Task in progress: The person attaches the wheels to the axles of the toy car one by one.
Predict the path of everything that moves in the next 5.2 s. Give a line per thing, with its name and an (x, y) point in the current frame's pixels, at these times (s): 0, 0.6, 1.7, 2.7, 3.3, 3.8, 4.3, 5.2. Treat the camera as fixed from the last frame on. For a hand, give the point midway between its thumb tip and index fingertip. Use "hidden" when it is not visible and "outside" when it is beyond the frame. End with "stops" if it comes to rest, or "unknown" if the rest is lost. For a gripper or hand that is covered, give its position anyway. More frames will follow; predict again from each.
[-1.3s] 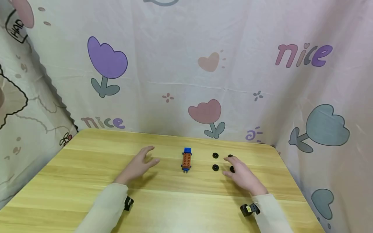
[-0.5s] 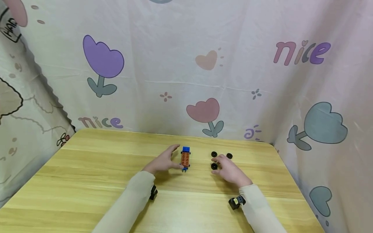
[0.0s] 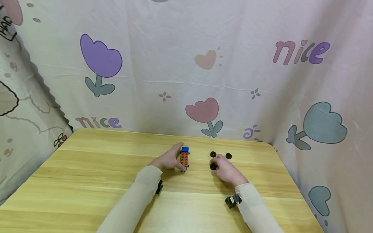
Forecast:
black toy wheel: (213, 166) (213, 166) (211, 163) (202, 167) (195, 169) (193, 170) stops
right hand: (207, 168) (209, 169) (207, 165) (197, 169) (190, 172) stops

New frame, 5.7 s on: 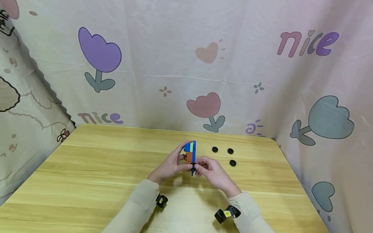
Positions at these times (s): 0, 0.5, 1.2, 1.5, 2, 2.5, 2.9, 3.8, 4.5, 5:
black toy wheel: (233, 163) (233, 163) (233, 163) (233, 163) (233, 163) (233, 163) (233, 163) (233, 162) (228, 160) (225, 159)
right hand: (191, 168) (191, 166) (212, 161) (220, 160) (227, 160) (230, 162) (229, 163) (229, 164) (225, 162) (221, 161)

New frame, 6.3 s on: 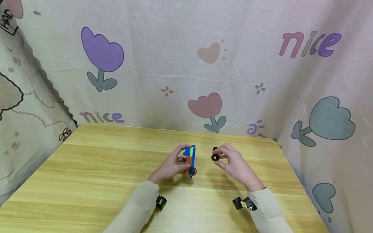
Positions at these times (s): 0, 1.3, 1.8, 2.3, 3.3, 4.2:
black toy wheel: (215, 157) (199, 155) (197, 154) stops
right hand: (211, 159) (194, 157) (191, 157) stops

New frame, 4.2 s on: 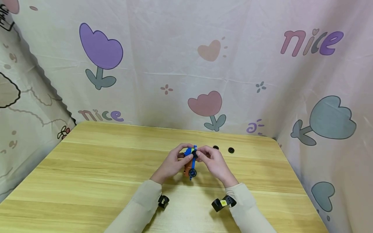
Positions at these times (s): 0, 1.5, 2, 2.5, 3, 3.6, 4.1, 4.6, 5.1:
blue and orange toy car: (190, 162) (188, 152) (187, 150) (188, 151) (188, 152) (190, 153) (192, 154) (191, 159) (191, 162)
black toy wheel: (192, 173) (194, 161) (194, 157) (197, 154) (198, 153) (198, 148) (199, 146) (198, 148) (197, 150)
black toy wheel: (195, 154) (191, 142) (188, 139) (188, 139) (188, 140) (186, 146) (189, 154) (191, 162) (194, 171)
left hand: (190, 152) (184, 145) (182, 143) (180, 146) (182, 151) (183, 154) (186, 156) stops
right hand: (192, 153) (189, 161) (188, 160) (193, 157) (195, 157) (199, 153) (200, 152) (197, 152) (194, 154)

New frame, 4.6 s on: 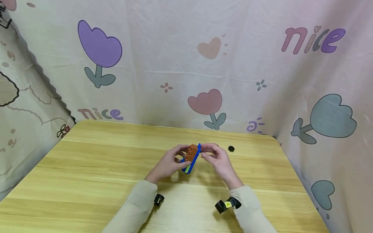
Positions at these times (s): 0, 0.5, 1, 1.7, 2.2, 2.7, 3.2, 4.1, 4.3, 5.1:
black toy wheel: (191, 161) (194, 169) (193, 168) (193, 168) hidden hidden hidden hidden hidden (193, 168)
right hand: (197, 151) (194, 153) (204, 152) (227, 149) stops

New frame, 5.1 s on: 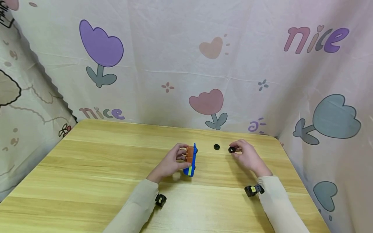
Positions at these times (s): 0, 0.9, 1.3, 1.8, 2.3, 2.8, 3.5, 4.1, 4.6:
black toy wheel: (232, 150) (226, 151) (223, 152) (216, 152) (210, 154) (204, 155) (199, 155) stops
right hand: (229, 151) (222, 151) (219, 153) (213, 154) (205, 156) (199, 158) (194, 158) stops

